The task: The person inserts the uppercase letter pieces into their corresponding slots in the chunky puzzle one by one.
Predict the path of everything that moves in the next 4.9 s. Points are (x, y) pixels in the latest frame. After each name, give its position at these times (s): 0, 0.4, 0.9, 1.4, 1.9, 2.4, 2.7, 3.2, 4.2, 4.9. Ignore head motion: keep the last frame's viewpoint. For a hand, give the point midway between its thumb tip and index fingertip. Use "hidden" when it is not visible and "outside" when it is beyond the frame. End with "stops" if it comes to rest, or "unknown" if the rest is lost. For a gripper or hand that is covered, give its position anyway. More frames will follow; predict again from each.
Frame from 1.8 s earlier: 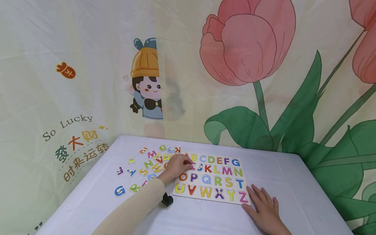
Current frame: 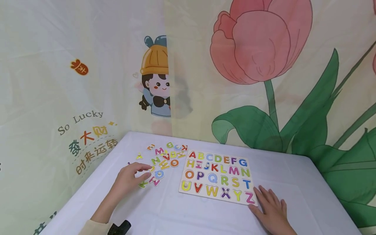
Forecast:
pink letter Z piece: (154, 181) (154, 181) (154, 181) (156, 181) (156, 182) (159, 182) (160, 182) (159, 184) (159, 184) (195, 174)
left hand: (148, 172) (149, 175) (151, 177) (153, 179) (153, 180) (156, 183) (157, 184) (157, 184) (158, 185) (194, 173)

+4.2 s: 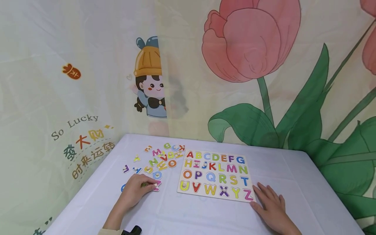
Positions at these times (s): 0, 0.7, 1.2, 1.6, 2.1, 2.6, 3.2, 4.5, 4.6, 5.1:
pink letter Z piece: (156, 185) (192, 174) (227, 183) (242, 190) (248, 193) stops
left hand: (156, 186) (191, 173) (228, 183) (243, 188) (248, 192) (250, 194) (247, 193) (183, 153) (181, 154) (177, 155)

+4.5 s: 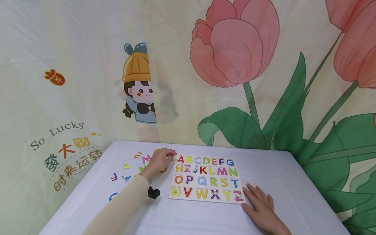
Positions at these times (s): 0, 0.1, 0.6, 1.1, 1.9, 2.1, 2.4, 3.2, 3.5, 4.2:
yellow-green letter H piece: (169, 160) (169, 160) (169, 160) (169, 160) (170, 161) (170, 160) (171, 162) (179, 168) stops
left hand: (174, 157) (172, 158) (168, 160) (167, 160) (168, 160) (168, 159) (169, 161) (178, 168) (178, 168) (169, 157)

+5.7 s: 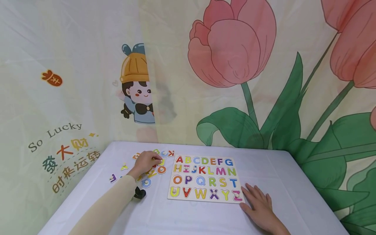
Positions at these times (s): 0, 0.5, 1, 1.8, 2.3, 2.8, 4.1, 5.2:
yellow letter B piece: (161, 161) (168, 161) (184, 161) (187, 160) stops
orange letter O piece: (161, 170) (161, 170) hidden hidden hidden hidden (161, 169) (171, 177)
left hand: (160, 162) (167, 160) (181, 161) (186, 159) (186, 159) (186, 159) (160, 170) (170, 176)

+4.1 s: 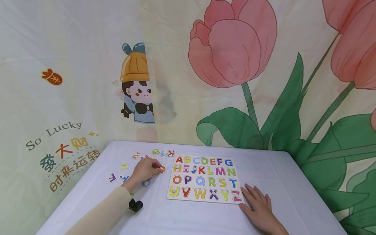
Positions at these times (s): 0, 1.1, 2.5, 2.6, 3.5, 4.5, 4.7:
orange letter O piece: (160, 169) (171, 177) (177, 179) stops
yellow-orange letter W piece: hidden hidden hidden hidden (151, 172) (160, 173) (168, 176)
left hand: (160, 170) (170, 176) (169, 171) (165, 169) (147, 170) (157, 173) (165, 175)

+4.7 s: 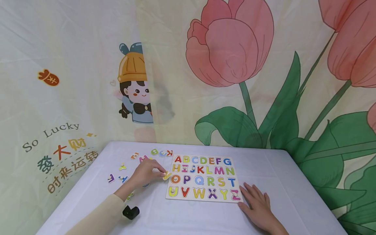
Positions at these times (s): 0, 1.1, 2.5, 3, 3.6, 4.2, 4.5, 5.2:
yellow-orange letter W piece: (167, 176) (199, 192) stops
light blue letter Q piece: (144, 183) (144, 183) (144, 183) (144, 183) (144, 183) (145, 183) (147, 182) (155, 181)
left hand: (164, 175) (197, 192) (199, 195) (196, 189) (153, 179) (144, 183) (146, 182) (154, 181)

